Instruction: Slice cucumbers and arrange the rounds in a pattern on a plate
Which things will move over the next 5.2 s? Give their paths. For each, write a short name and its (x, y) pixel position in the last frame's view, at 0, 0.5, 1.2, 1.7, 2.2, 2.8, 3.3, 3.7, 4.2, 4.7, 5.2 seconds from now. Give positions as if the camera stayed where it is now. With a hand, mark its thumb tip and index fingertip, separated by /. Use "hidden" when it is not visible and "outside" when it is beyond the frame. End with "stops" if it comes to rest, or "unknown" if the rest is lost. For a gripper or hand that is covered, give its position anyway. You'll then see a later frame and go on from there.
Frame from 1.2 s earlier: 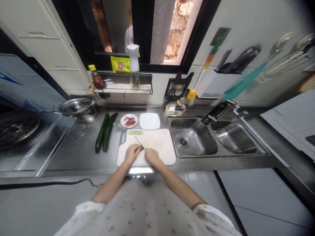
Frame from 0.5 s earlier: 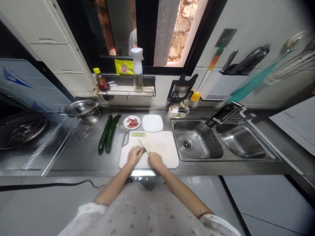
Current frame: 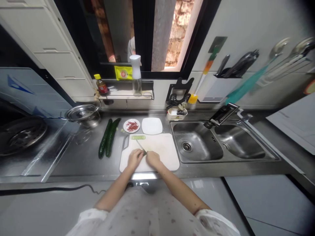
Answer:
kitchen knife with black handle: (143, 150) (149, 156) (152, 159) (148, 153) (155, 152) (158, 155) (162, 155) (165, 157) (165, 156) (164, 155) (160, 152)
round cucumber slice: hidden hidden hidden hidden (150, 150) (149, 149) (146, 143) (145, 137) stops
left hand: (143, 153)/(144, 153) (143, 152)/(144, 153) (143, 153)/(144, 152) (142, 152)/(144, 151) (134, 147)/(135, 145) (148, 148)/(148, 147) (145, 143)/(145, 143) (143, 136)/(144, 136) (143, 136)/(144, 137) (144, 141)/(144, 141) (140, 157)/(141, 150)
right hand: (149, 155)/(147, 156) (155, 162)/(153, 163) (157, 165)/(155, 166) (152, 158)/(151, 158) (158, 156)/(157, 153) (160, 156)/(158, 150) (166, 159)/(165, 153) (169, 161)/(167, 155) (169, 161)/(168, 155) (168, 159)/(167, 156) (164, 156)/(163, 155)

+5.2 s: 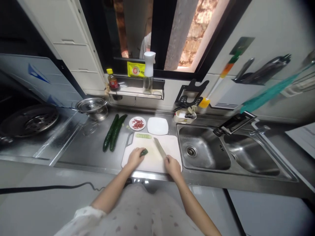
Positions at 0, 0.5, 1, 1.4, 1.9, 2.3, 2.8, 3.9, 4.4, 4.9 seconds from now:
kitchen knife with black handle: (163, 154) (163, 155) (164, 155) (164, 155) (163, 155) (164, 154) (164, 154) (159, 160) stops
short cucumber piece: (142, 153) (124, 141) (124, 141) (123, 143) stops
round cucumber slice: (150, 136) (150, 136) (150, 136) (150, 136) (150, 136) (150, 137) (150, 142) (147, 149) stops
left hand: (142, 155)/(145, 149) (125, 143)/(123, 137) (125, 143)/(123, 138) (132, 142)/(132, 137) (148, 138)/(148, 136) (149, 137)/(149, 136) (148, 141)/(148, 140) (145, 146)/(144, 143) stops
right hand: (167, 158)/(166, 157) (167, 158)/(165, 159) (167, 158)/(166, 158) (167, 158)/(166, 159) (167, 159)/(167, 160) (167, 158)/(167, 160) (167, 158)/(167, 159) (164, 165)/(164, 167) stops

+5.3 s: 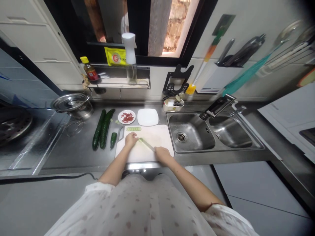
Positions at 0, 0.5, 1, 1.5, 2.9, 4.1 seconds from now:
kitchen knife with black handle: (152, 148) (152, 149) (150, 148) (151, 148) (154, 151) (158, 145)
right hand: (157, 152)/(156, 152) (158, 153)/(157, 153) (157, 152)/(155, 152) (157, 153)/(155, 152) (161, 157)/(160, 157) (160, 149)/(161, 150)

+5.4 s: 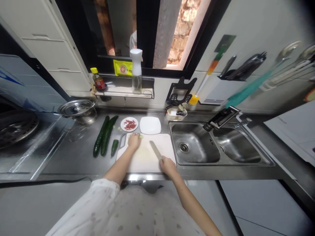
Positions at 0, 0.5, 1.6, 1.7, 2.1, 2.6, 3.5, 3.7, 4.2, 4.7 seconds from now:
kitchen knife with black handle: (159, 155) (158, 155) (154, 161) (153, 161) (153, 161) (153, 161) (151, 159) stops
round cucumber slice: (141, 136) (141, 137) (142, 149) stops
left hand: (140, 138)/(140, 135) (140, 138)/(141, 137) (138, 148)/(138, 146) stops
right hand: (161, 159)/(161, 161) (161, 160)/(161, 161) (159, 165)/(159, 166) (159, 166)/(158, 167) (158, 166)/(157, 167) (158, 167)/(156, 167) stops

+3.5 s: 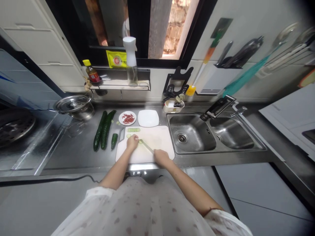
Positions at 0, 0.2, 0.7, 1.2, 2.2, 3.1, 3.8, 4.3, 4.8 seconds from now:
kitchen knife with black handle: (150, 149) (151, 150) (152, 150) (150, 149) (155, 154) (157, 145) stops
round cucumber slice: (141, 141) (141, 141) (141, 141) (141, 141) (141, 142) (142, 141) (128, 136) (129, 135) hidden
left hand: (138, 140)/(137, 138) (137, 140)/(138, 138) (137, 140)/(138, 138) (138, 140)/(138, 138) (137, 140)/(138, 138) (139, 141)/(140, 140) (126, 137)/(127, 136) (128, 136)/(129, 136) (137, 130)/(137, 128)
right hand: (156, 154)/(155, 155) (157, 155)/(156, 155) (157, 155)/(156, 156) (157, 155)/(155, 155) (159, 158)/(159, 159) (161, 149)/(160, 148) stops

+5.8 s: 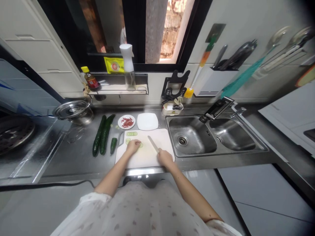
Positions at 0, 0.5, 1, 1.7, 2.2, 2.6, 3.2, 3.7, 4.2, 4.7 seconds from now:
kitchen knife with black handle: (156, 148) (155, 149) (152, 155) (151, 156) (150, 154) (150, 154) (151, 155) (149, 154) (150, 152) (152, 154)
right hand: (160, 154)/(159, 152) (158, 153)/(158, 153) (155, 158)/(156, 160) (156, 161)/(155, 161) (155, 159)/(154, 159) (155, 159)/(153, 159) (156, 161)/(155, 160) (155, 159)/(154, 159) (157, 158)/(155, 157) (158, 160)/(156, 160)

